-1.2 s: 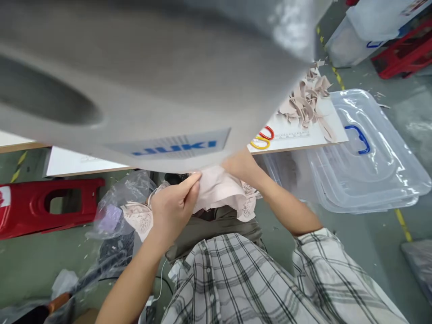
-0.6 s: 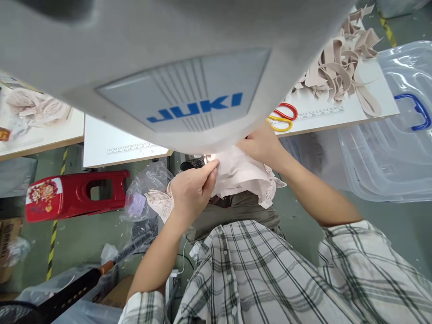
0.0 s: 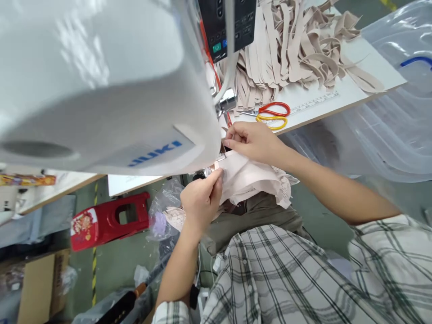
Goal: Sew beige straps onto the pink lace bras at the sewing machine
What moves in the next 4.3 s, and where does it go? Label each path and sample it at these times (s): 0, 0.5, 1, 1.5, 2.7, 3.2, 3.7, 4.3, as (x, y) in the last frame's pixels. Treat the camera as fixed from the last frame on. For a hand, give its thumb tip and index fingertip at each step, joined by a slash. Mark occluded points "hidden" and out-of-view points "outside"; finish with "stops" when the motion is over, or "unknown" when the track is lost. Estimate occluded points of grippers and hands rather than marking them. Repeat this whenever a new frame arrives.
beige strap: hidden hidden hidden hidden (302, 51) (280, 135) (243, 198) (238, 188)
left hand: (217, 178)/(221, 173) (215, 191)/(223, 185) (227, 203)/(228, 208) (230, 222)/(242, 224) (272, 229)/(261, 228) (243, 203)/(236, 213) (236, 204)/(227, 221) (228, 200)/(226, 216)
right hand: (225, 143)/(228, 144) (232, 162)/(233, 167) (246, 218)/(241, 232) (257, 204)/(247, 205) (294, 61)/(294, 60) (260, 137)/(270, 135) (249, 195)/(238, 203) (233, 208)/(230, 209)

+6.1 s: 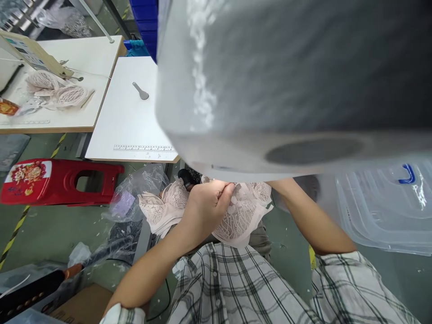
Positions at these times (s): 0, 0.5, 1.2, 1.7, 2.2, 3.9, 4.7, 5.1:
left hand: (230, 184)/(234, 193) (232, 184)/(238, 190) (224, 189)/(231, 183) (223, 192)/(229, 187) (218, 191)/(220, 179) (229, 193)/(224, 176) (222, 190)/(210, 179) (221, 188)/(211, 181)

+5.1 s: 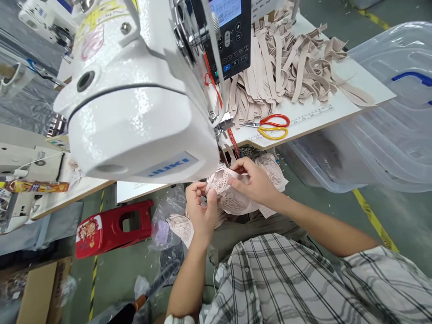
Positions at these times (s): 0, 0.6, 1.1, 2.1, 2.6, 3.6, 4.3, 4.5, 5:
beige strap: (230, 172) (231, 200) (152, 202) (230, 212) (235, 208) (244, 201) (232, 209) (237, 213) (241, 209)
left hand: (211, 188)/(204, 185) (222, 205)/(228, 202) (124, 198)/(123, 213) (229, 214)/(228, 224) (232, 214)/(236, 209) (222, 213)/(227, 225) (227, 208)/(231, 213) (232, 214)/(236, 221) (233, 211)/(233, 217)
right hand: (227, 179)/(232, 172) (245, 200)/(242, 201) (256, 216)/(259, 221) (228, 208)/(230, 209) (234, 190)/(244, 193) (242, 200)/(244, 198) (232, 204)/(232, 208) (238, 211)/(240, 214) (240, 210)/(242, 213)

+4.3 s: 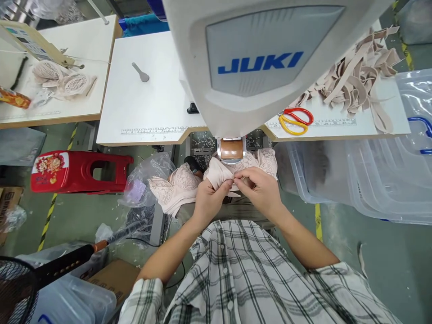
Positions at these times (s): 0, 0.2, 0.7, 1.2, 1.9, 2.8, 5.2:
beige strap: (235, 183) (239, 187) (245, 185) (250, 180) hidden hidden hidden
left hand: (231, 180)/(231, 186) (235, 187)/(234, 195) (237, 184)/(233, 191) (237, 182)/(237, 188) (245, 179)/(239, 183) (228, 184)/(234, 158) (236, 164)/(233, 144)
right hand: (236, 178)/(234, 181) (240, 186)/(241, 190) (243, 186)/(244, 190) (247, 182)/(251, 179) (245, 179)/(247, 185) (242, 150)/(258, 150) unknown

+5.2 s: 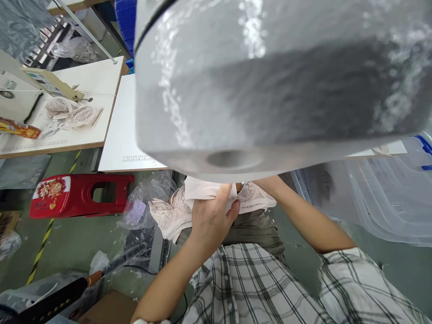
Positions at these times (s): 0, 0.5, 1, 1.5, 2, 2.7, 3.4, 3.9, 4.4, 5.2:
beige strap: hidden hidden hidden (248, 169) (252, 228) (233, 213) hidden hidden hidden hidden
red and yellow scissors: (292, 143) (292, 143) (292, 143) (292, 143) (292, 143) (292, 143) (287, 143) (266, 228) (262, 231) (246, 228)
left hand: (235, 196)/(231, 178) (236, 197)/(235, 175) (235, 197)/(234, 175) (256, 223)/(245, 203) (244, 249)/(255, 228) (230, 212)/(232, 224) (232, 208)/(228, 222) (225, 204)/(224, 217) (217, 211)/(217, 220) (215, 203)/(214, 216)

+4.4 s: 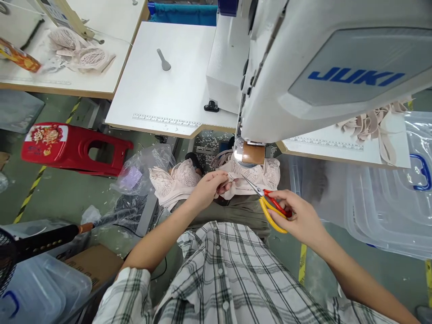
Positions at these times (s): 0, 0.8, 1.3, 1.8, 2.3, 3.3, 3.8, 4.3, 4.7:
red and yellow scissors: (269, 203) (256, 198) (314, 144) stops
left hand: (231, 178)/(228, 187) (230, 170)/(224, 184) (242, 183)/(239, 195) (239, 196)/(251, 179) (261, 199)/(256, 157) (247, 174)/(251, 150) stops
right hand: (268, 209)/(265, 198) (256, 203)/(252, 192) (265, 177)/(265, 165) (271, 171)/(265, 177) (264, 153)/(268, 155) unknown

